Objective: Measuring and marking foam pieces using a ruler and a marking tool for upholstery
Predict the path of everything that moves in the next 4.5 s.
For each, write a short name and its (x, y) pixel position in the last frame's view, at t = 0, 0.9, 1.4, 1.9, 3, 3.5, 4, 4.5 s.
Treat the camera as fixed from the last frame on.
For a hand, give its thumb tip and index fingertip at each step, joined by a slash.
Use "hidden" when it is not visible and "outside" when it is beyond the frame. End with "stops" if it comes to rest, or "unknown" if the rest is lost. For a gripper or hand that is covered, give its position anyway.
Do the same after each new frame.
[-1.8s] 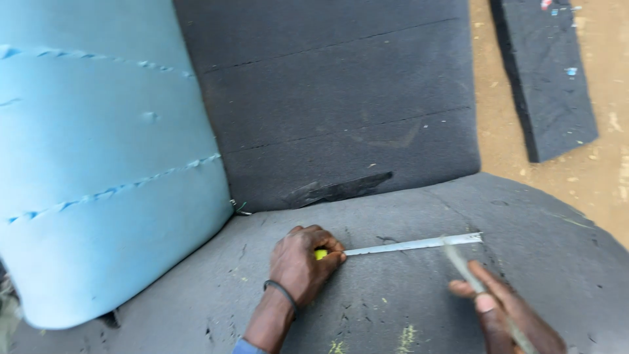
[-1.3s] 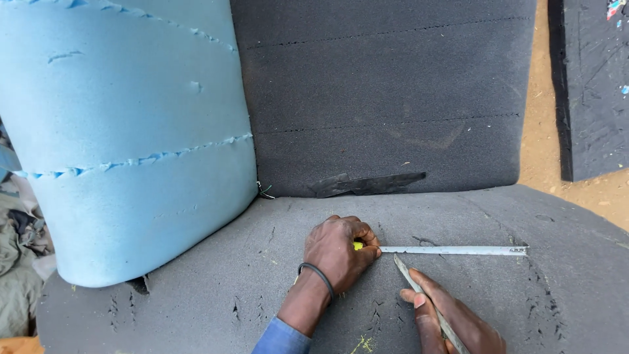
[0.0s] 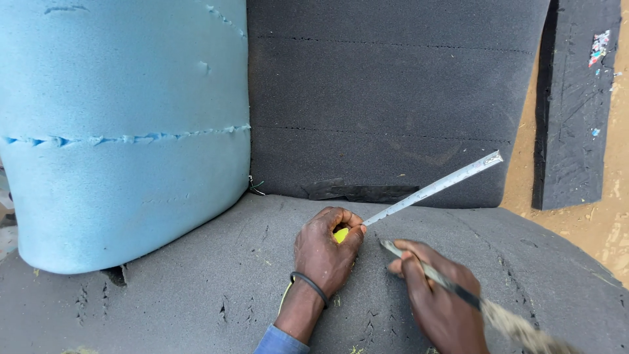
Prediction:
yellow tape measure with extended metal tape: (421, 195) (420, 195) (422, 194) (420, 195) (405, 212) (408, 212) (412, 207) (401, 180)
long metal blade with wrapped handle: (467, 297) (432, 320) (404, 328) hidden (516, 270) (475, 254) (439, 212) (436, 196)
left hand: (362, 228)/(360, 231) (361, 228)/(358, 231) (362, 229)/(360, 230) (359, 223)/(358, 228) (359, 211)/(360, 209) (361, 212)/(362, 211) (357, 207)/(360, 208) (352, 196)/(357, 199)
right hand: (410, 257)/(396, 242) (405, 287)/(391, 274) outside/(411, 315) unknown

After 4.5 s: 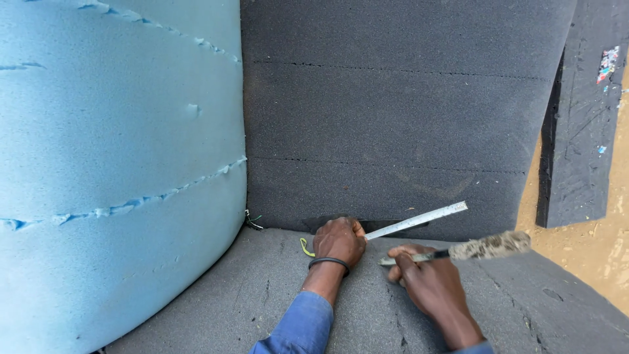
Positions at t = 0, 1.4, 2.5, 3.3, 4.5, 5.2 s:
yellow tape measure with extended metal tape: (409, 223) (389, 214) (384, 202) stops
long metal blade with wrapped handle: (452, 253) (428, 226) (404, 223) (403, 217) (457, 252) (454, 298)
left hand: (356, 239)/(361, 242) (335, 223)/(344, 228) (336, 219)/(344, 222) stops
right hand: (401, 252)/(388, 257) (391, 220)/(378, 227) (380, 218)/(372, 226) (379, 216)/(369, 232) (407, 276)/(396, 259) (458, 297)/(452, 291)

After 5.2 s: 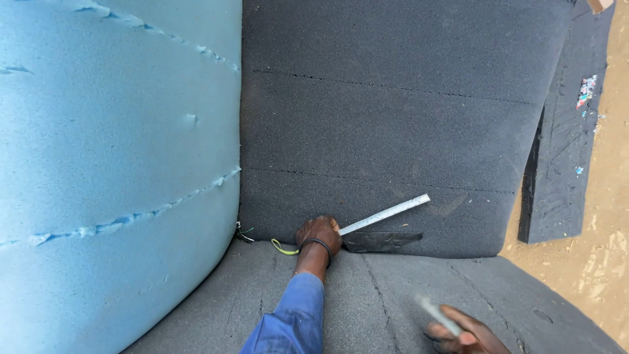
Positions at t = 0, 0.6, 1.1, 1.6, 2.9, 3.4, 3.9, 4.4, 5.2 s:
yellow tape measure with extended metal tape: (379, 216) (320, 222) (314, 249) (313, 254) (314, 259) (323, 270) (318, 277) (317, 280) (284, 269)
long metal blade with wrapped handle: (447, 323) (439, 327) (442, 344) (440, 339) (393, 281) (462, 295) (456, 318) (363, 326) (344, 293)
left hand: (332, 235)/(341, 236) (260, 225)/(267, 226) (263, 246)/(267, 249) (266, 248)/(270, 250) (267, 249)/(275, 256) (264, 261)/(272, 269) (265, 268)/(269, 272) (267, 263)/(267, 267) (267, 264)/(267, 250)
right hand: (452, 322)/(445, 314) (439, 329)/(435, 297) (434, 326)/(435, 291) (436, 333)/(432, 296) (349, 247)/(341, 232) (446, 271)/(440, 251) (463, 315)/(447, 281) (316, 316)/(323, 287) (287, 277)/(283, 313)

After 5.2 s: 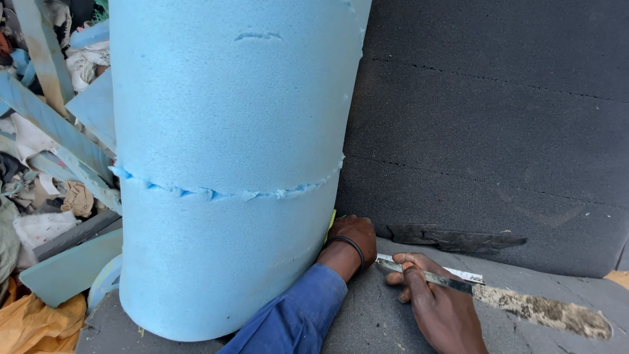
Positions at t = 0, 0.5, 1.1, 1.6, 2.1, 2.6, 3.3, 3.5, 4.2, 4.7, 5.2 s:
yellow tape measure with extended metal tape: (385, 259) (382, 257) (423, 191) (416, 176) (420, 180) (419, 178) (418, 180) (421, 178) (421, 180) (425, 181) (427, 183)
long metal blade with wrapped handle: (477, 290) (461, 273) (450, 256) (433, 233) (421, 220) (457, 215) (461, 238) (433, 233) (486, 287) (509, 339) outside
left hand: (370, 252)/(365, 239) (369, 252)/(365, 236) (368, 223)/(375, 219) (370, 210)/(373, 210) (371, 211)/(373, 208) (364, 215)/(373, 206) (363, 217)/(373, 207) (366, 215)/(373, 205) (368, 215)/(375, 209) (373, 216)/(378, 206) (375, 216)/(379, 207)
right hand: (412, 266)/(399, 302) (402, 259)/(388, 259) (403, 252)/(385, 260) (399, 226)/(391, 230) (390, 219)/(383, 233) (412, 221)/(390, 233) (411, 236)/(391, 245) (397, 231)/(381, 243) (417, 268)/(396, 270) (434, 299)/(413, 302) (443, 349)/(424, 333)

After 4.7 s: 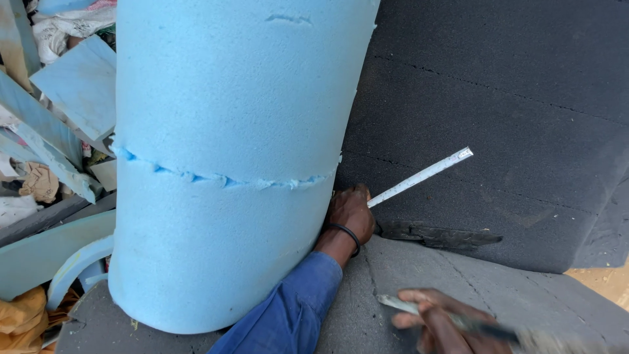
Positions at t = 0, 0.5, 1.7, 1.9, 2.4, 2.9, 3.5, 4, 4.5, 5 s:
yellow tape measure with extended metal tape: (414, 180) (415, 182) (391, 331) (393, 340) (381, 341) (386, 349) (389, 343) (387, 335) (389, 284) (382, 276)
long metal blade with wrapped handle: (486, 329) outside outside outside outside outside outside outside outside outside
left hand: (362, 212)/(368, 203) (364, 213)/(368, 204) outside outside outside outside outside outside (308, 324)/(311, 316) (310, 313)/(312, 310)
right hand: (420, 292)/(397, 296) (429, 340)/(408, 325) outside outside outside outside outside outside outside/(410, 340) (401, 338)/(383, 339)

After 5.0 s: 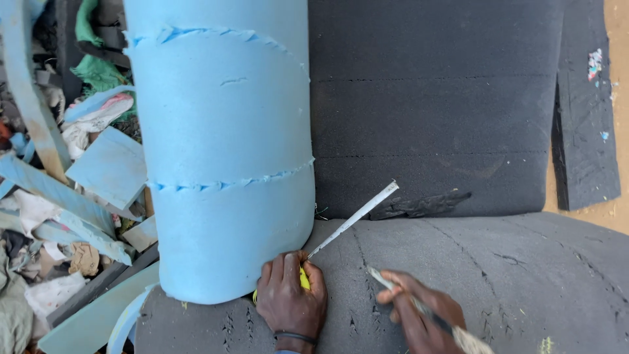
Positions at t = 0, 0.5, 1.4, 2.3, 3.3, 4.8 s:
yellow tape measure with extended metal tape: (348, 223) (346, 220) (409, 347) outside outside (372, 348)
long metal blade with wrapped handle: (432, 315) (389, 328) outside outside outside outside
left hand: (303, 261)/(303, 257) (301, 259)/(301, 260) (330, 350)/(336, 348) outside outside outside/(307, 352)
right hand: (386, 276)/(374, 282) (381, 347)/(382, 317) outside outside outside outside

